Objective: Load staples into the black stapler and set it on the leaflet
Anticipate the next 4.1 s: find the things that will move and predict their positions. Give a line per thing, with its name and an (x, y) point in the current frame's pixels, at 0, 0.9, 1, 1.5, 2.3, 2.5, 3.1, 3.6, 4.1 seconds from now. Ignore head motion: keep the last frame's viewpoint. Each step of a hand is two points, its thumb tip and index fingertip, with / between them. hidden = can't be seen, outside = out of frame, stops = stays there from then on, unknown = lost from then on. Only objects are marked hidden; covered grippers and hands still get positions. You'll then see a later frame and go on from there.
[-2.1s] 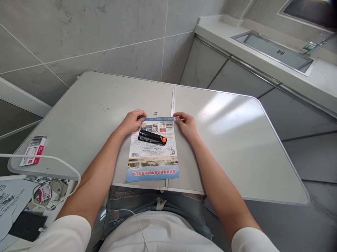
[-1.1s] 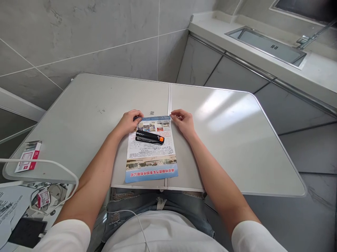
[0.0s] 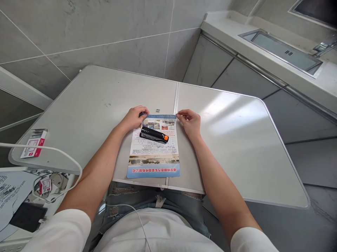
black stapler with orange button: (154, 135) (154, 135) (154, 135) (154, 135) (154, 135) (145, 132) (141, 136) (138, 139) (140, 139)
blue and white printed leaflet: (155, 147) (155, 147) (154, 147) (154, 147) (147, 147) stops
left hand: (146, 116)/(149, 117) (147, 116)/(149, 117) (147, 116)/(149, 117) (145, 116)/(148, 116) (141, 117)/(148, 116) (140, 116)/(146, 116) (141, 116)/(146, 115) (139, 114)/(143, 112) (135, 113)/(138, 108)
right hand: (178, 115)/(178, 114) (179, 118)/(173, 116) (178, 119)/(172, 115) (170, 130)/(166, 128) (156, 132)/(157, 129) (146, 143)/(146, 132) (152, 144)/(151, 128) (163, 146)/(159, 136) (166, 142)/(160, 137)

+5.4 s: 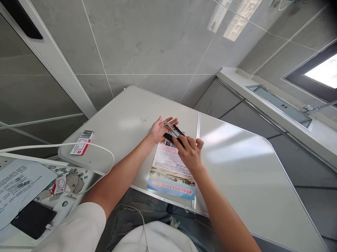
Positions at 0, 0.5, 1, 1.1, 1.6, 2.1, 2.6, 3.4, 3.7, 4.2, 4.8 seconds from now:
black stapler with orange button: (175, 136) (173, 138) (185, 158) (181, 161) (178, 163) stops
small strip of staples: hidden (164, 128) (163, 126) (165, 127) (177, 132) (201, 139) (217, 145) hidden hidden hidden hidden
left hand: (163, 116)/(173, 117) (162, 116)/(170, 118) (165, 115)/(167, 119) (167, 116)/(169, 120) (179, 121)/(183, 128) (174, 116)/(183, 124) (177, 126)/(176, 129) (181, 137)/(187, 134) (179, 136)/(184, 136) stops
right hand: (181, 142)/(173, 138) (175, 144)/(167, 139) (185, 161)/(188, 156) (182, 166)/(184, 160) (187, 141)/(186, 139) (176, 132)/(173, 133) (214, 143)/(210, 142) (212, 141)/(207, 140) (213, 142)/(207, 140) (210, 142)/(205, 140) (207, 142)/(203, 141)

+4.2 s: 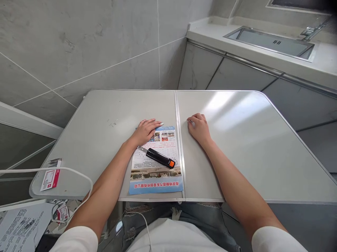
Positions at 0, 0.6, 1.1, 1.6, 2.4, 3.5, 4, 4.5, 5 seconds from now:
black stapler with orange button: (161, 158) (161, 158) (157, 157) (166, 139) (173, 131) (173, 131) (176, 130) (168, 140) (176, 129)
small strip of staples: (161, 124) (160, 125) (150, 124) (143, 119) (158, 130) hidden hidden hidden hidden
left hand: (154, 130)/(163, 126) (155, 130)/(161, 126) (151, 124)/(150, 122) (143, 118)/(147, 117) (160, 133)/(161, 130) (160, 133)/(160, 130) (156, 131)/(158, 130) (161, 142)/(161, 134) (158, 128)/(159, 127)
right hand: (190, 122)/(186, 122) (184, 125)/(179, 126) (154, 161)/(154, 151) (170, 140)/(162, 131) (177, 132)/(169, 125) (177, 132)/(169, 126) (181, 130)/(173, 123) (173, 142)/(159, 140) (180, 131)/(171, 123)

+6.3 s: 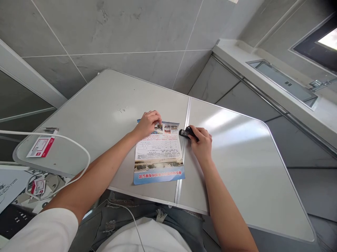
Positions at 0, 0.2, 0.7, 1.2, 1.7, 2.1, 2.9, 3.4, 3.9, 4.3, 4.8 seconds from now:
black stapler with orange button: (190, 134) (189, 136) (184, 138) (180, 139) (179, 139) (177, 140) (179, 138) (197, 130) (157, 158) (160, 159) (167, 163)
blue and white printed leaflet: (158, 151) (158, 151) (157, 154) (157, 155) (158, 156) (157, 156) (158, 156) (159, 155) (159, 156) (162, 159) (170, 162)
left hand: (156, 121)/(160, 125) (157, 121)/(161, 125) (158, 123)/(162, 127) (160, 124)/(165, 129) (160, 125)/(165, 129) (159, 125)/(165, 129) (160, 125)/(165, 129) (160, 124)/(164, 128) (161, 124)/(165, 129) (165, 128)/(170, 132) (168, 134)/(175, 137)
right hand: (193, 135)/(188, 127) (189, 137)/(185, 129) (183, 139)/(178, 132) (178, 141)/(175, 132) (178, 140)/(172, 133) (177, 141)/(171, 134) (178, 141)/(174, 131) (199, 132)/(200, 130) (158, 164)/(157, 156) (167, 168)/(157, 154) (176, 176)/(165, 159)

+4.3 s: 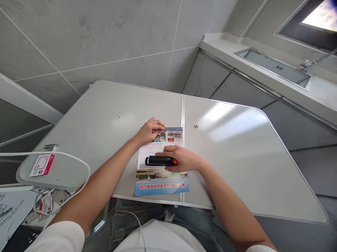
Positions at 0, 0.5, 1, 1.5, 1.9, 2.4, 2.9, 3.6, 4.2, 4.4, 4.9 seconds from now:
black stapler with orange button: (161, 161) (169, 163) (179, 164) (184, 165) stops
blue and white printed leaflet: (162, 160) (171, 163) (179, 163) (183, 163) stops
small strip of staples: (195, 127) (195, 127) (195, 127) (195, 127) (202, 126) (210, 126) stops
left hand: (162, 129)/(166, 133) (166, 135)/(172, 137) (167, 139)/(172, 140) (168, 141)/(172, 140) (168, 140)/(172, 140) (168, 140)/(172, 140) (168, 140)/(172, 140) (169, 139)/(174, 138) (169, 140)/(172, 141) (169, 142)/(172, 146) (170, 144)/(172, 146)
right hand: (168, 169)/(157, 156) (178, 176)/(165, 160) (191, 177)/(176, 161) (197, 175)/(181, 156) (204, 132)/(196, 125) (216, 133)/(208, 125) (206, 134)/(199, 130) (183, 150)/(173, 145) (200, 155)/(198, 154) (198, 171)/(200, 164) (195, 170)/(194, 160)

